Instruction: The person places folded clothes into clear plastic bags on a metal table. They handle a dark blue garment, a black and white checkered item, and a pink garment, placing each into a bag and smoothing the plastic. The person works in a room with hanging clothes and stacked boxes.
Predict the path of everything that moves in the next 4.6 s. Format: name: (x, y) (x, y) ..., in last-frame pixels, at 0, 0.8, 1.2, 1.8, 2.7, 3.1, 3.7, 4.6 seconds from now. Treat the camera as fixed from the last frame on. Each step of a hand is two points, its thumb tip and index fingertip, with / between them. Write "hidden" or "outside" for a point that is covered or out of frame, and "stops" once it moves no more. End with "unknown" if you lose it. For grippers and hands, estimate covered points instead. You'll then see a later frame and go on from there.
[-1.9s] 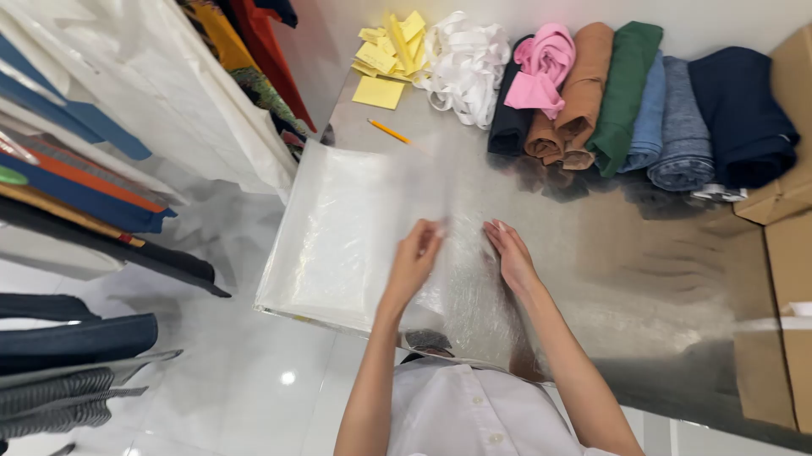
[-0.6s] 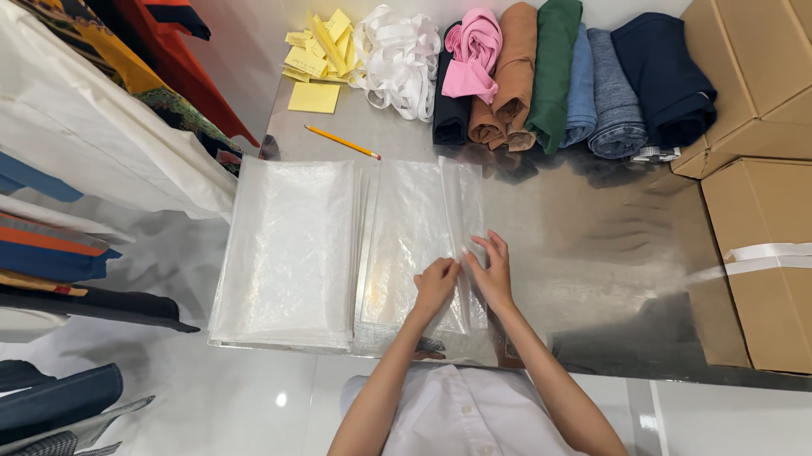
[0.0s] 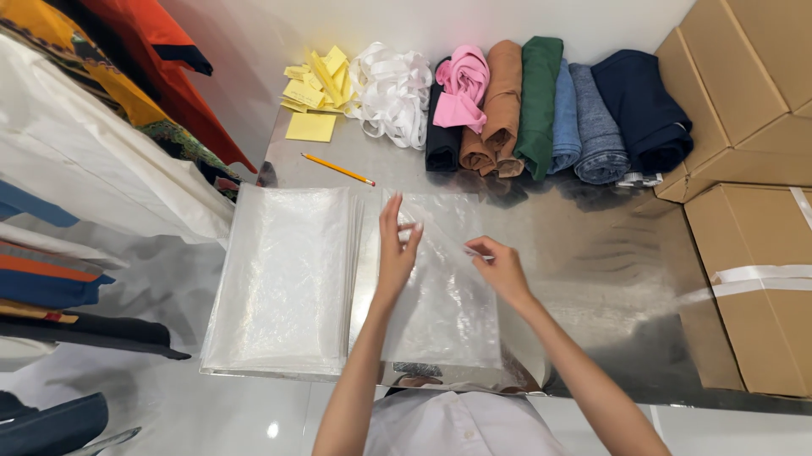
clear plastic zip bag: (441, 279) (445, 280) (445, 275) (455, 276) (479, 229) (440, 209) (408, 266) (383, 276)
left hand: (419, 225)/(399, 196) (418, 199)/(421, 202) (347, 190)/(353, 192) (374, 193)/(383, 201) (395, 220)/(402, 230) (375, 227)/(409, 234) (287, 235)/(248, 209) (486, 270)/(470, 268)
right hand: (475, 260)/(464, 245) (434, 215)/(443, 220) (527, 276)/(544, 281) (470, 253)/(467, 226) (504, 195)/(493, 188) (483, 136)/(456, 124) (500, 226)/(502, 222) (496, 276)/(489, 273)

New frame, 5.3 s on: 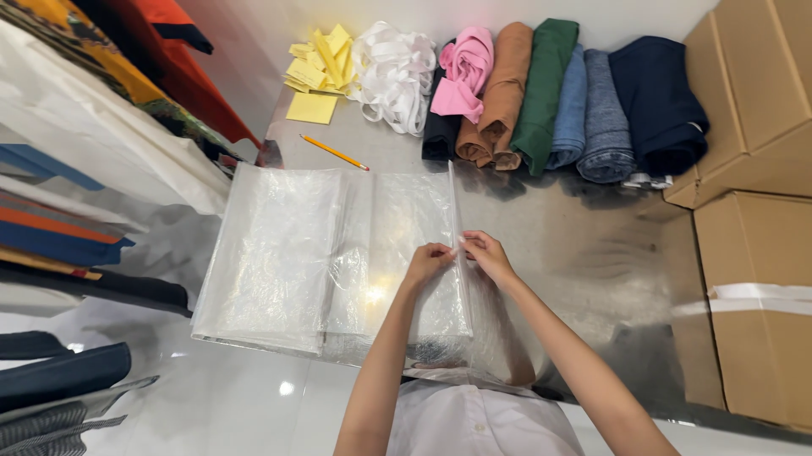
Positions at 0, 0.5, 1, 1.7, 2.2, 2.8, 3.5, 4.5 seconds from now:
clear plastic zip bag: (368, 253) (372, 250) (384, 245) (385, 243) (374, 244) (384, 240) stops
navy garment with white stripes: (658, 105) (658, 105) (658, 105) (658, 105) (658, 105) (653, 90) (660, 81) (546, 225)
left hand: (461, 254)/(458, 254) (455, 247)/(454, 250) (463, 246)/(461, 251) (477, 244)/(464, 250) (429, 242)/(430, 243) (456, 244)/(450, 240) (456, 244)/(451, 240) (463, 246)/(451, 241)
right hand: (459, 241)/(460, 234) (458, 239)/(457, 233) (465, 239)/(463, 235) (471, 239)/(468, 229) (492, 235)/(498, 229) (630, 129)/(680, 153) (646, 115)/(686, 139) (546, 302)/(581, 241)

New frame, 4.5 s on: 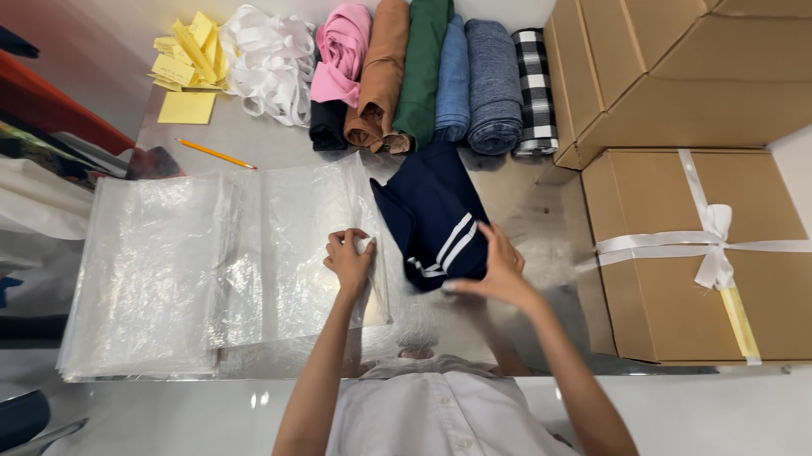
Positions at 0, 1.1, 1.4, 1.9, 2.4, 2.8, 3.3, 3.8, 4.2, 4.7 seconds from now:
navy garment with white stripes: (434, 215) (437, 233) (460, 235) (481, 234) (456, 244) (440, 241) (433, 224) (446, 224) (438, 229) (411, 233)
left hand: (374, 243)/(361, 239) (445, 246)/(425, 253) (439, 243)/(432, 254) (470, 240)/(437, 227) (422, 226)/(408, 240) (451, 215)/(430, 237) (421, 207)/(436, 216) (403, 235)/(392, 237) (386, 248)/(370, 244) (379, 251)/(378, 257)
right hand: (450, 291)/(479, 225) (448, 239)/(478, 212) (471, 243)/(502, 217) (494, 236)/(533, 213) (441, 246)/(452, 215) (459, 227)/(491, 217) (473, 207)/(453, 213) (467, 216)/(450, 216) (450, 214)/(441, 220) (434, 228)/(422, 233)

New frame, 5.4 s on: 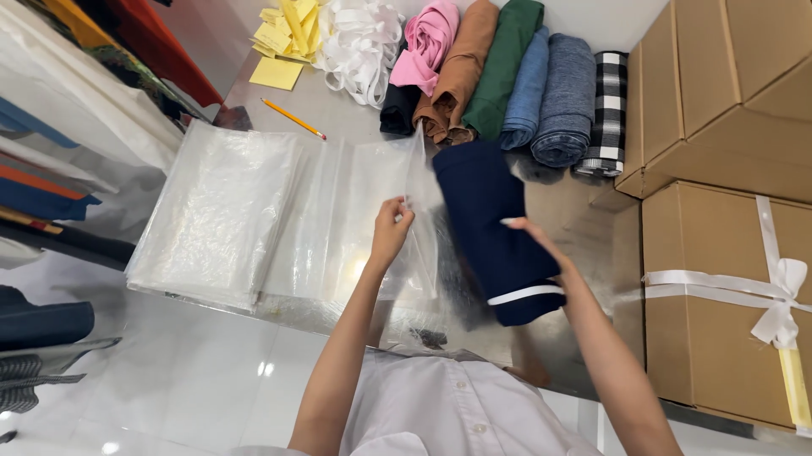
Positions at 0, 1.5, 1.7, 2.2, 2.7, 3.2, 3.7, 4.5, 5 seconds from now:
clear plastic zip bag: (353, 218) (351, 220) (349, 246) (335, 287) (289, 395) (344, 392) (385, 365) (420, 342) (414, 325)
navy garment with white stripes: (495, 231) (472, 256) (463, 262) (430, 279) (421, 333) (403, 364) (396, 313) (388, 262) (377, 230)
left hand: (411, 214)/(406, 218) (421, 222)/(425, 203) (457, 246)/(464, 234) (452, 307)/(465, 294) (380, 377)/(366, 353) (374, 392)/(372, 399) (358, 359)/(353, 362) (395, 385)/(382, 381) (366, 377)/(353, 390)
right hand: (509, 226)/(496, 228) (456, 255)/(454, 228) (440, 246)/(449, 222) (445, 254)/(456, 253) (447, 296)/(446, 292) (426, 318)/(420, 308) (399, 283)/(409, 282) (383, 231)/(387, 234) (380, 206)/(391, 221)

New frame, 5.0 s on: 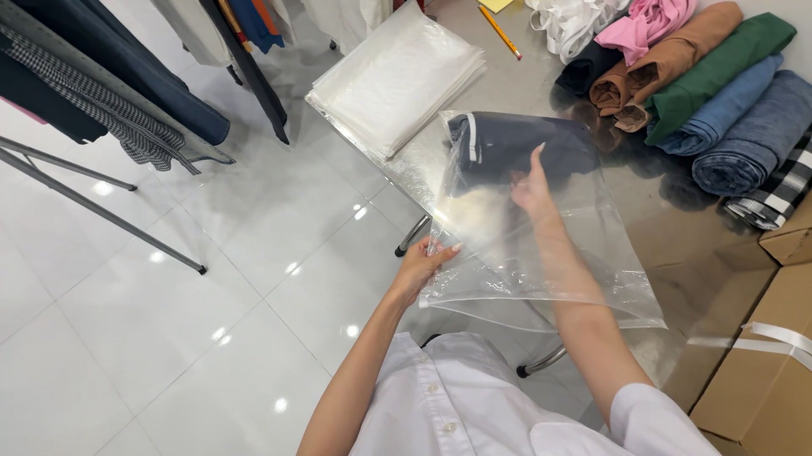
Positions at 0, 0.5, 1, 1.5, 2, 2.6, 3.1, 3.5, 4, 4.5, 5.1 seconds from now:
clear plastic zip bag: (533, 222) (528, 225) (538, 237) (553, 237) (550, 240) (532, 234) (510, 242) (502, 249) (502, 225) (520, 175) (526, 162)
navy garment with white stripes: (523, 149) (520, 176) (520, 176) (520, 176) (520, 176) (520, 176) (520, 176) (520, 176) (513, 173) (520, 173) (534, 149)
left hand: (461, 248)/(443, 254) (462, 288)/(453, 295) (471, 276)/(471, 303) (486, 281)/(486, 305) (504, 304)/(491, 331) (423, 269)/(405, 294) (405, 256)/(405, 277) (436, 219)/(435, 224) (443, 194)/(442, 198) (463, 84)/(466, 93) (444, 151)/(446, 154)
right hand: (536, 132)/(521, 162) (483, 307)/(470, 319) (465, 284)/(459, 306) (486, 286)/(479, 307) (502, 298)/(485, 319) (654, 331)/(653, 352) (603, 262)/(576, 269) (596, 266)/(588, 265) (583, 226)/(573, 232) (663, 152)/(653, 162) (611, 220)/(603, 222)

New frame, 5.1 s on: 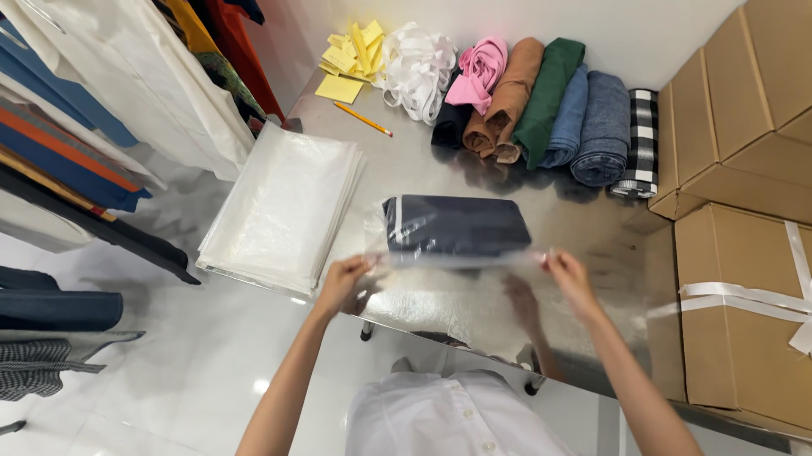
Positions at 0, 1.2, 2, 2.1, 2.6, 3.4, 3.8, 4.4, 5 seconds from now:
clear plastic zip bag: (454, 238) (442, 249) (440, 242) (440, 240) (440, 238) (441, 237) (442, 238) (447, 221) (431, 174)
navy garment with white stripes: (457, 228) (438, 234) (438, 226) (438, 223) (441, 223) (441, 221) (441, 223) (447, 206) (435, 161)
left hand: (377, 265)/(380, 266) (383, 292)/(353, 265) (441, 268)/(443, 238) (441, 270)/(444, 240) (427, 283)/(437, 259) (376, 260)/(377, 259) (390, 223)/(359, 230) (400, 187)/(380, 194) (351, 152)/(344, 149)
right hand: (548, 254)/(542, 257) (505, 266)/(527, 242) (436, 248)/(435, 220) (436, 251)/(438, 222) (451, 286)/(443, 255) (531, 262)/(524, 263) (522, 212)/(522, 226) (494, 201)/(503, 200) (468, 155)/(485, 165)

